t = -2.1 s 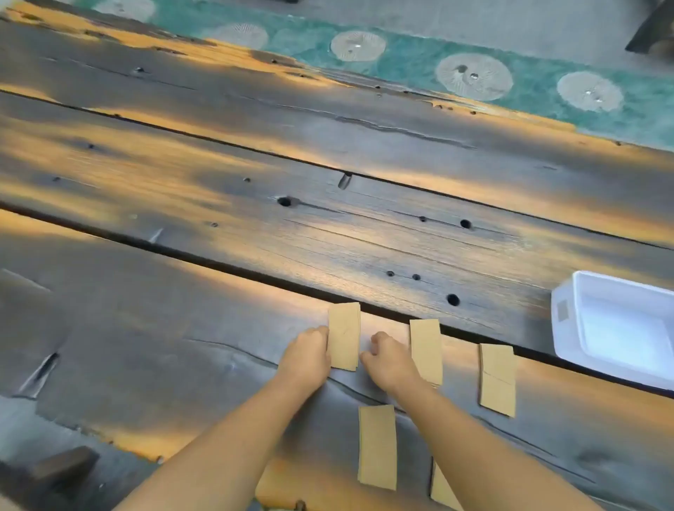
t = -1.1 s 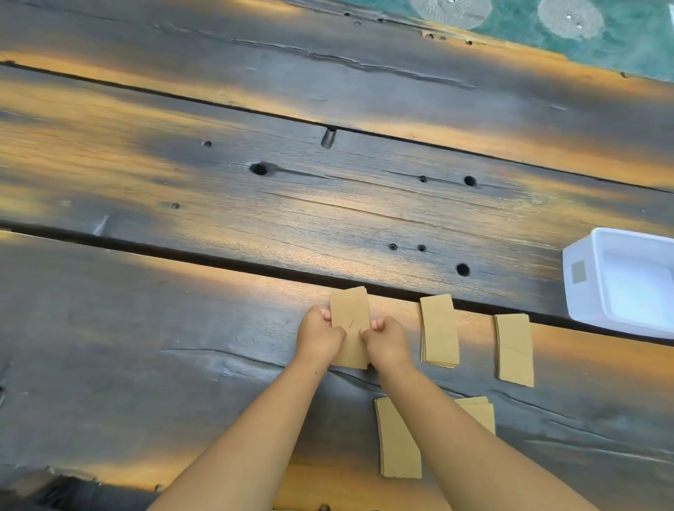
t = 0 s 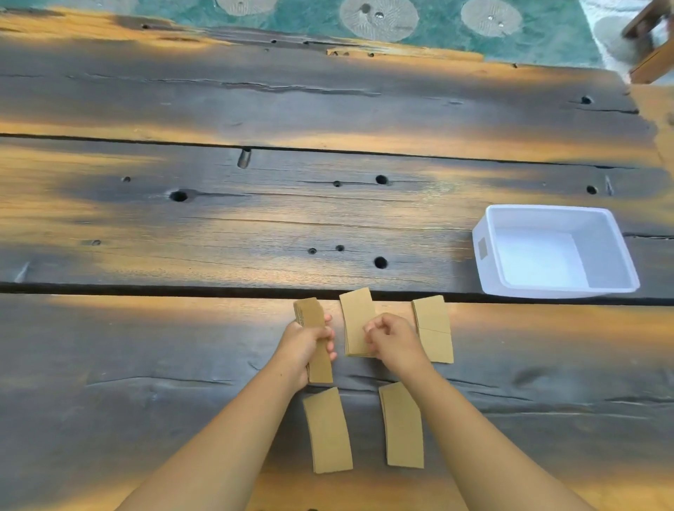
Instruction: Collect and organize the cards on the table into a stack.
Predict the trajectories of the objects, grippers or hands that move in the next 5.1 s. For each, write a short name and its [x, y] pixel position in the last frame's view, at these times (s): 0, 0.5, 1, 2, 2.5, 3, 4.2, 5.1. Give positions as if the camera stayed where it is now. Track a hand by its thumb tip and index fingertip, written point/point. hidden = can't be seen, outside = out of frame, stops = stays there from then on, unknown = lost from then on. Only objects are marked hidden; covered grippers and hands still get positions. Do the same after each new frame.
stack of brown cardboard cards: [314, 340] [330, 325] [326, 328] [393, 347] [407, 330] [401, 331] [320, 430] [288, 449]
left hand: [330, 335]/[333, 322] [337, 318]/[339, 307] [337, 320]/[337, 310] [413, 345]/[399, 330] [415, 326]/[414, 315] [407, 330]/[411, 317] [339, 415]/[327, 403] [297, 432]/[298, 425]
right hand: [370, 331]/[363, 333] [372, 322]/[379, 313] [374, 327]/[372, 324] [404, 343]/[407, 327] [451, 327]/[456, 321] [446, 332]/[442, 329] [333, 403]/[346, 399] [338, 431]/[334, 439]

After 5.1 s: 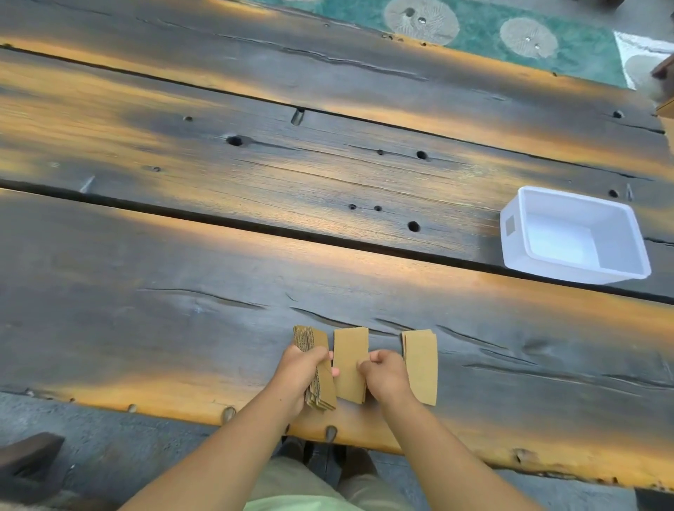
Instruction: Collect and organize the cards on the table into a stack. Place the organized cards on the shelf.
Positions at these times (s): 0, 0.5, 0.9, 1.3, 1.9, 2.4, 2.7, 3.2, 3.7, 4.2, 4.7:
stack of brown cardboard cards: [317, 368] [318, 337] [357, 314] [387, 334] [391, 367] [393, 364] [388, 334] [385, 320] [377, 334] [521, 379] outside
small pile of brown cardboard cards: [351, 363] [358, 335] [372, 320] hidden hidden hidden hidden hidden hidden hidden hidden
small pile of brown cardboard cards: [421, 366] [421, 366] [421, 366] [421, 366] [417, 365] [424, 362] [440, 331] [403, 320] hidden hidden hidden
left hand: [326, 356]/[325, 352] [337, 308]/[334, 318] [381, 277]/[380, 290] [406, 324]/[399, 318] [402, 355]/[400, 350] [409, 351]/[401, 348] [407, 313]/[398, 315] [402, 294]/[403, 293] [399, 318]/[403, 315] [563, 393]/[533, 330] outside
right hand: [360, 364]/[358, 368] [371, 333]/[367, 338] [375, 310]/[364, 317] [405, 327]/[413, 327] [429, 372]/[438, 369] [439, 365]/[434, 362] [458, 334]/[450, 324] [404, 316]/[401, 309] [392, 319]/[388, 313] [540, 402]/[483, 385] outside

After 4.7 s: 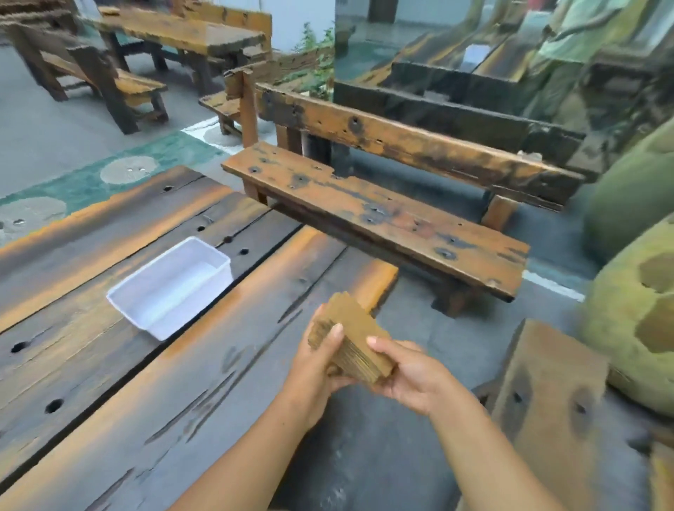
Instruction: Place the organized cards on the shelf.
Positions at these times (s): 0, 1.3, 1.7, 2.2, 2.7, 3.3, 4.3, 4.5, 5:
stack of brown cardboard cards: [352, 337] outside outside hidden hidden hidden hidden hidden hidden
left hand: [345, 330]/[340, 313] outside outside unknown
right hand: [364, 344]/[358, 348] outside outside unknown

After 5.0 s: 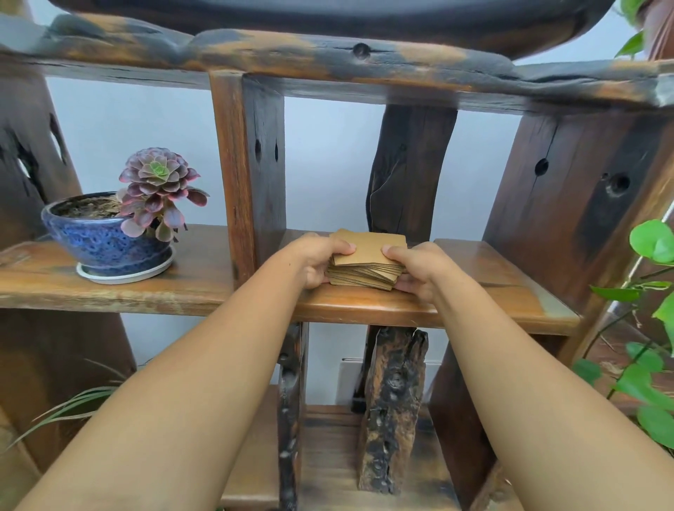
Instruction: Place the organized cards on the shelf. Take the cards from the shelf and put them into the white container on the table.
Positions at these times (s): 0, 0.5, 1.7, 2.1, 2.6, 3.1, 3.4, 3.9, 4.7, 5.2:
stack of brown cardboard cards: [366, 258] [324, 315] hidden hidden hidden hidden hidden hidden hidden hidden
left hand: [355, 253]/[346, 249] [296, 321]/[306, 281] unknown
right hand: [378, 252]/[385, 258] [348, 307]/[355, 278] unknown

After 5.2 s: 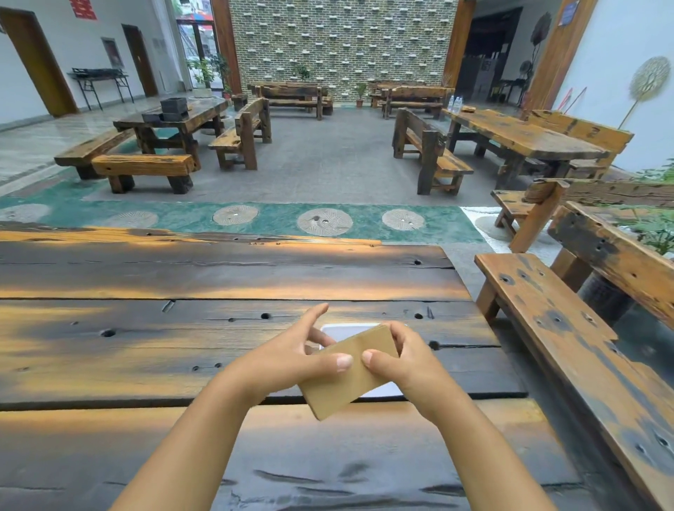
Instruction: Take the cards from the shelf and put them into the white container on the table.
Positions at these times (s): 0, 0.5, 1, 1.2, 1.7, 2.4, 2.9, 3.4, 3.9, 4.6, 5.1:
stack of brown cardboard cards: [349, 370] [351, 367] [339, 356] [327, 353] [321, 366] [327, 351] [315, 367] [365, 347] [374, 342] [365, 346] [366, 344]
left hand: [350, 358]/[334, 300] [339, 357]/[331, 338] [323, 344]/[318, 323] [310, 342]/[307, 320] [330, 368]/[335, 338] [335, 344]/[333, 326] [323, 370]/[332, 330] [361, 336]/[340, 325] [360, 344]/[362, 343] [353, 347]/[355, 346] [353, 343]/[356, 345]
right hand: [365, 359]/[365, 345] [367, 363]/[366, 340] [350, 353]/[350, 332] [338, 349]/[337, 331] [324, 351]/[329, 318] [324, 332]/[321, 321] [330, 362]/[330, 341] [377, 340]/[372, 336] [383, 340]/[383, 340] [371, 345]/[374, 348] [372, 346]/[377, 348]

